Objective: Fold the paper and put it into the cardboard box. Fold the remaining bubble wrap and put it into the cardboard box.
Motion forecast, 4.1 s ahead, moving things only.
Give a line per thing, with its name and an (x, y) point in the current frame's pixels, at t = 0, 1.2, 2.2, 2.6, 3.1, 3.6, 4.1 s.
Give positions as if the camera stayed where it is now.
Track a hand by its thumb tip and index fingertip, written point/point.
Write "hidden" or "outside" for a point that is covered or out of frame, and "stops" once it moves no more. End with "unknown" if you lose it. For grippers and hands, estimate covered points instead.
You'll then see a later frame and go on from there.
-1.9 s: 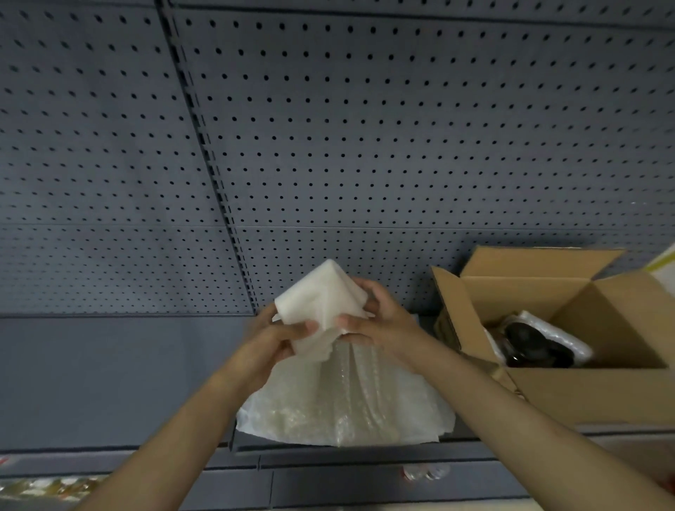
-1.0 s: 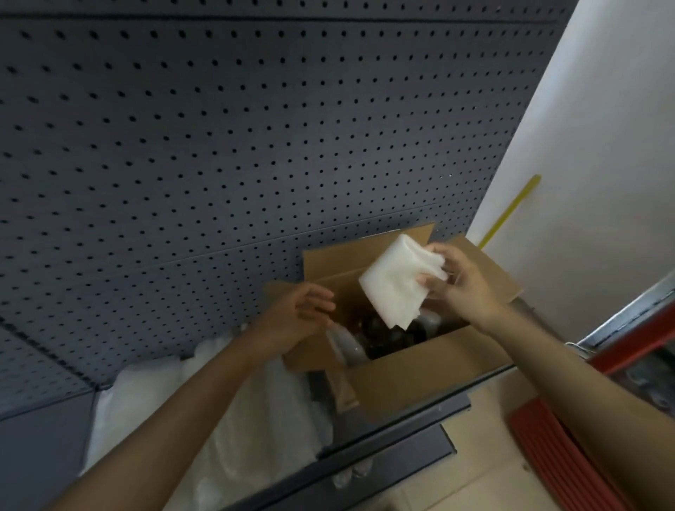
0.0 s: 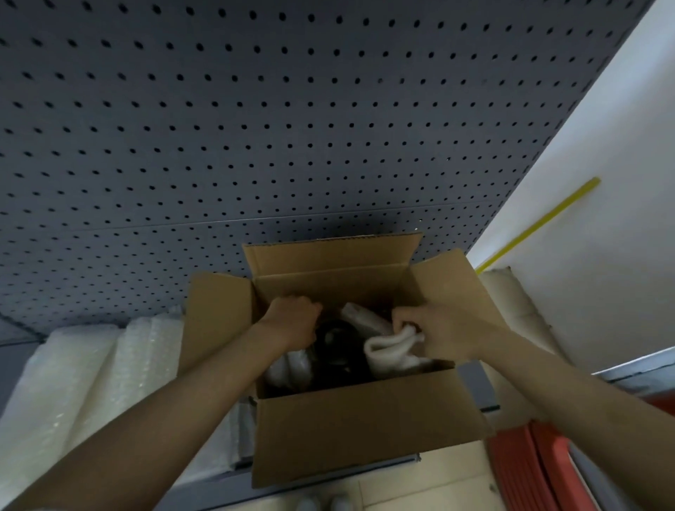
large bubble wrap sheet: (137, 369) (137, 369) (137, 369) (131, 407) (60, 390) outside outside
left hand: (318, 329)/(312, 321) (197, 334)/(200, 311) outside outside outside/(10, 402) outside outside
right hand: (414, 340)/(412, 337) (367, 326)/(371, 326) (99, 384)/(108, 371) (112, 419)/(177, 372) (95, 368)/(109, 323) (24, 375)/(65, 295) outside/(7, 364)

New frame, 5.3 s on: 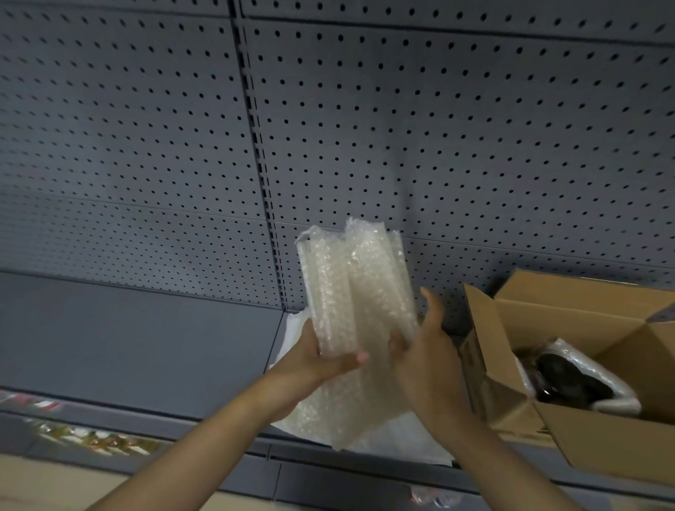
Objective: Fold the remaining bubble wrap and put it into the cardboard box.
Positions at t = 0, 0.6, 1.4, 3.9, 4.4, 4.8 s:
large bubble wrap sheet: (356, 327) (330, 302) (361, 286) (612, 405) (598, 409) (596, 412)
left hand: (370, 351)/(347, 307) (322, 296)/(327, 291) (362, 294)/(367, 275) (577, 415)/(564, 387) (568, 413)/(565, 395) (572, 408)/(560, 394)
right hand: (396, 327)/(428, 282) (324, 351)/(332, 306) (362, 350)/(372, 306) (658, 398)/(614, 411) (626, 397)/(591, 392) (617, 391)/(587, 397)

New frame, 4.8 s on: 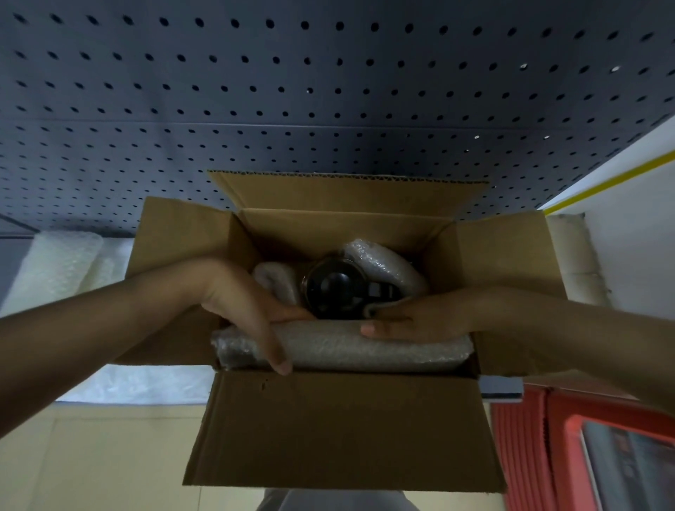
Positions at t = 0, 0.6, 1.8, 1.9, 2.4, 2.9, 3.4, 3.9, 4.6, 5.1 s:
large bubble wrap sheet: (344, 347) (344, 348) (342, 348) (344, 347) (368, 330) stops
narrow bubble wrap piece: (53, 272) (53, 272) (53, 272) (53, 272) (53, 272) (53, 272) (53, 272) (53, 272) outside outside
left hand: (284, 361)/(318, 325) (300, 352)/(314, 321) (281, 332)/(323, 322) (281, 336)/(323, 323) (271, 342)/(308, 310) (115, 341)/(161, 321) outside outside outside outside
right hand: (357, 329)/(362, 319) (373, 345)/(370, 325) (404, 347)/(374, 319) (404, 346)/(375, 322) (418, 346)/(378, 303) (251, 357)/(234, 319) outside (46, 347)/(84, 326) outside/(36, 310) outside

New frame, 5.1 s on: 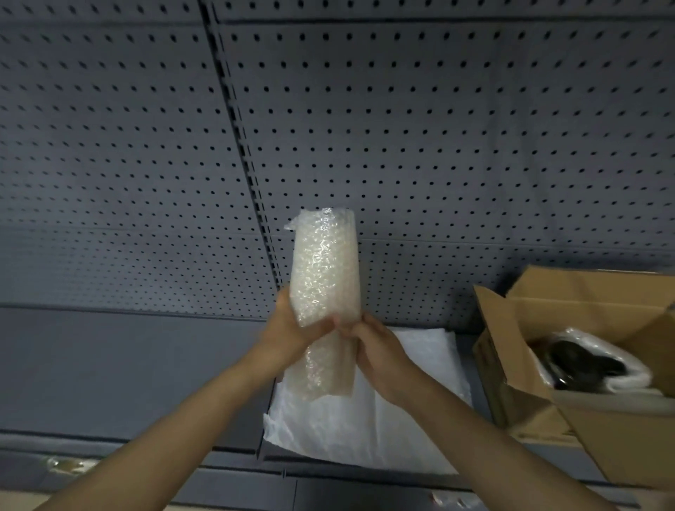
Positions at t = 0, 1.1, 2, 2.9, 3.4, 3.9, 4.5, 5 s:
narrow bubble wrap piece: (325, 300) (501, 325) (654, 301) (627, 305) (611, 314) (584, 325) (580, 329) (556, 332)
left hand: (340, 318)/(313, 284) (500, 405)/(497, 363) (616, 388)/(606, 352) (640, 378)/(608, 331) (638, 380)/(601, 343) (633, 378)/(597, 347) (619, 378)/(583, 355) (620, 383)/(587, 350)
right hand: (339, 327)/(332, 311) (516, 294)/(493, 291) outside (617, 303)/(592, 294) (602, 307)/(580, 307) (585, 319)/(572, 325) (578, 324)/(552, 315) (584, 331)/(560, 317)

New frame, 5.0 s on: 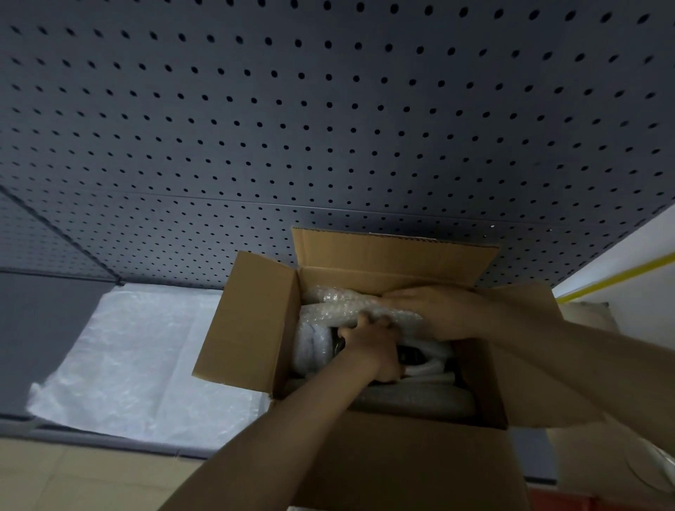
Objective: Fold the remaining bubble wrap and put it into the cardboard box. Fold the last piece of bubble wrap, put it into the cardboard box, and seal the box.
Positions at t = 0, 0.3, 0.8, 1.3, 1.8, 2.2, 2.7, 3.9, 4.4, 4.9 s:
narrow bubble wrap piece: (351, 309) (352, 307) (353, 312) (354, 316) (370, 318) (372, 320) (372, 316) (416, 317) stops
left hand: (403, 367)/(395, 328) (401, 369)/(393, 335) (400, 378)/(393, 337) (407, 375)/(396, 336) (337, 396)/(364, 316) (340, 395)/(363, 312) (347, 392)/(367, 311) (37, 335)/(60, 293) (58, 362)/(79, 331) (84, 369)/(103, 343)
right hand: (400, 307)/(384, 289) (398, 314)/(368, 293) unknown

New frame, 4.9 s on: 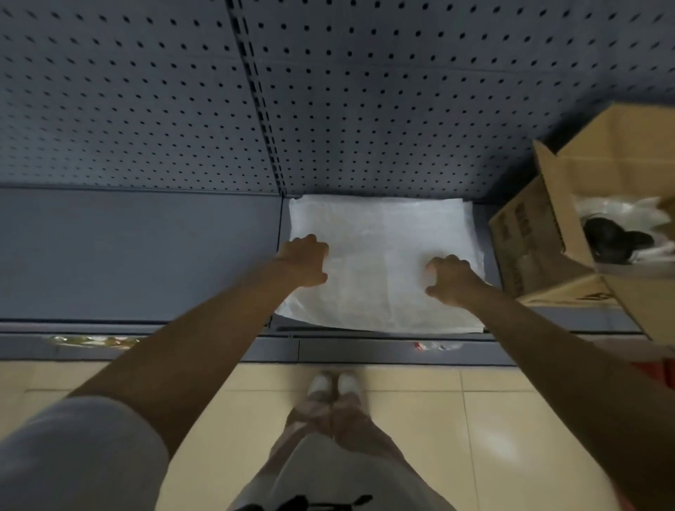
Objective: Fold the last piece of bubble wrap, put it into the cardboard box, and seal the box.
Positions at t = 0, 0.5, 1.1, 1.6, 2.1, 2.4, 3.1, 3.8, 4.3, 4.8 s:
large white foam sheet: (384, 263) (354, 266) (352, 273) (322, 263) (321, 263) (324, 258) (363, 281) (365, 285) (370, 255) (505, 217)
left hand: (326, 272)/(323, 250) (289, 286)/(286, 267) (278, 273)/(251, 260) (286, 223)/(298, 247) (302, 269)/(309, 264) (314, 276)/(311, 265) (293, 269)/(302, 270) (303, 290)/(309, 264) (287, 269)/(300, 228) (392, 225)/(395, 177)
right hand: (427, 288)/(429, 266) (405, 280)/(409, 267) (420, 274)/(426, 269) (368, 226)/(344, 261) (329, 291)/(330, 278) (389, 251)/(413, 252) (412, 283)/(414, 268) (430, 287)/(446, 258) (461, 252)/(469, 222) (632, 209)/(633, 171)

